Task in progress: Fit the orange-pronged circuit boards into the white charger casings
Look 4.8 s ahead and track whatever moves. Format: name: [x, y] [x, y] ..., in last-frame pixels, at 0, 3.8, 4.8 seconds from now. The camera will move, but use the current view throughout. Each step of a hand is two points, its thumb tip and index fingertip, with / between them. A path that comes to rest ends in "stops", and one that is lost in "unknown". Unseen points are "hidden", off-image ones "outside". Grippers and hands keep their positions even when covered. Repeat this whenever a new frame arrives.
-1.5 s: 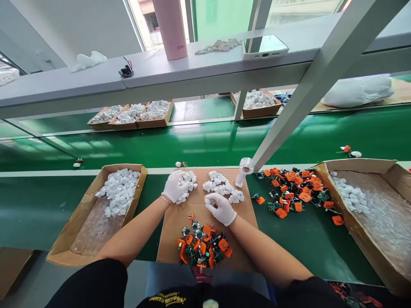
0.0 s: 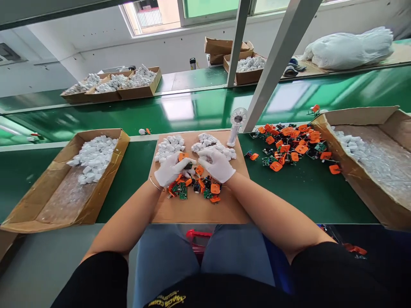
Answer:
circuit board with orange plug cap: [187, 166] [178, 159] [183, 157]
left hand: [191, 158]/[189, 163] [179, 160]/[178, 156] [189, 160]/[187, 154]
right hand: [200, 159]/[197, 155] [203, 178]/[203, 173] [188, 153]/[190, 151]

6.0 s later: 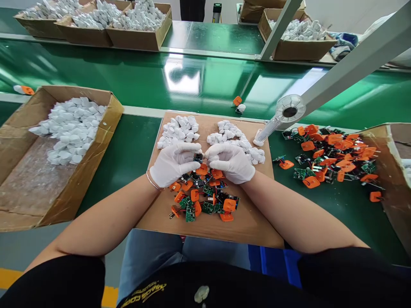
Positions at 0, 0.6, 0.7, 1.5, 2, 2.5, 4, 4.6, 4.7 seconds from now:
circuit board with orange plug cap: [198, 157] [195, 160] [195, 159] [197, 161] [199, 160] [199, 161] [199, 173] stops
white charger casing: [207, 157] [206, 157] [206, 157] [205, 157] [207, 158] [207, 157] [206, 170] stops
left hand: [200, 167]/[199, 149] [200, 167]/[200, 152] [199, 166]/[200, 152] [201, 166]/[201, 153] [201, 164]/[203, 152] [200, 164]/[201, 152] [210, 178]/[208, 163] [206, 172]/[208, 164] [205, 171]/[209, 164]
right hand: [210, 166]/[211, 156] [207, 162]/[207, 148] [209, 159]/[208, 144] [210, 157]/[208, 146] [208, 156]/[206, 145] [209, 158]/[210, 148] [206, 175]/[203, 163] [210, 178]/[200, 170] [203, 179]/[199, 173]

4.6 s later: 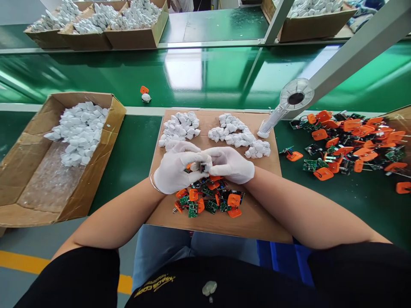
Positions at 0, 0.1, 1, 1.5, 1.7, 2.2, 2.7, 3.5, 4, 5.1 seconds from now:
circuit board with orange plug cap: [201, 167] [201, 167] [197, 168] [199, 175] [200, 172] [208, 168] [209, 169] [213, 191] [210, 183] [211, 184]
white charger casing: [207, 166] [207, 164] [204, 168] [204, 170] [202, 170] [201, 173] [201, 175] [204, 183] [202, 179] [202, 176]
left hand: [206, 168]/[207, 159] [205, 167]/[208, 159] [208, 172]/[210, 162] [205, 169]/[208, 168] [205, 175]/[210, 159] [207, 171]/[211, 167] [208, 170]/[208, 168] [216, 188]/[212, 174] [212, 195]/[220, 168] [210, 180]/[214, 154]
right hand: [208, 173]/[199, 165] [202, 174]/[199, 169] [206, 171]/[201, 165] [208, 172]/[196, 161] [202, 173]/[201, 167] [197, 180]/[201, 172] [197, 181]/[201, 173] [211, 185]/[214, 174] [211, 184]/[220, 169] [207, 174]/[211, 166]

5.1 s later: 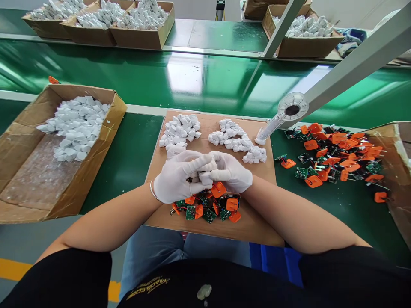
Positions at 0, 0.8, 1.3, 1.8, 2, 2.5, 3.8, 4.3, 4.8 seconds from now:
circuit board with orange plug cap: [214, 186] [181, 177] hidden [188, 109] [184, 81] [173, 88] stops
white charger casing: [205, 177] [199, 180] [194, 147] [189, 111] [183, 107] [168, 95] stops
white charger casing: hidden hidden hidden hidden hidden [215, 134] [213, 134] [226, 138] [219, 142]
left hand: [210, 182]/[217, 157] [203, 193]/[206, 178] [210, 178]/[214, 167] [182, 110]/[178, 113] [188, 85]/[182, 88] [216, 146]/[212, 135] [217, 144]/[211, 131] [218, 126]/[215, 130] [189, 127]/[182, 127]
right hand: [209, 176]/[212, 169] [205, 189]/[200, 178] [206, 178]/[204, 168] [199, 163]/[203, 163] [197, 171]/[198, 168] [195, 169]/[196, 166] [216, 138]/[222, 130] [222, 138]/[223, 134] [220, 139]/[217, 137]

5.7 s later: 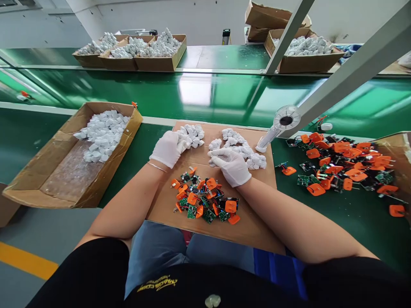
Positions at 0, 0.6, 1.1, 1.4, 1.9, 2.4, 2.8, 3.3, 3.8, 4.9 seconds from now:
circuit board with orange plug cap: [191, 172] [191, 172] [191, 172] [191, 172] [192, 163] [204, 157] [205, 160] [198, 158] stops
left hand: [184, 141]/[181, 142] [204, 156]/[207, 150] [207, 163]/[203, 150] [207, 165]/[205, 155] [194, 165]/[196, 162] unknown
right hand: [209, 158]/[211, 154] [207, 159]/[209, 155] [207, 165]/[204, 156] [207, 164]/[207, 157] [206, 162]/[209, 157] [208, 158]/[213, 164] [210, 159]/[213, 166] [208, 165]/[206, 155] [212, 160]/[208, 152] [211, 161]/[210, 160]

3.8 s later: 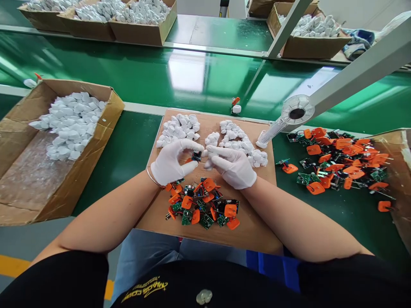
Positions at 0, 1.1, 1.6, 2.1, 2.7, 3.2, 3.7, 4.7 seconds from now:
circuit board with orange plug cap: [196, 157] [194, 160] [192, 163] [194, 164] [196, 175] [195, 173] [196, 171] [201, 174]
white charger casing: [205, 154] [208, 160] [210, 158] [209, 164] [209, 173] [207, 169] [208, 166] [211, 168]
left hand: [197, 163]/[202, 150] [199, 164]/[205, 154] [199, 165]/[208, 155] [203, 168]/[208, 157] [208, 180]/[214, 170] [211, 176]/[217, 164] [210, 181]/[216, 157] [210, 177]/[214, 166]
right hand: [210, 160]/[205, 150] [209, 162]/[207, 159] [211, 163]/[211, 151] [211, 167]/[209, 159] [210, 178]/[205, 164] [206, 178]/[208, 163] [212, 176]/[203, 161] [208, 177]/[207, 167]

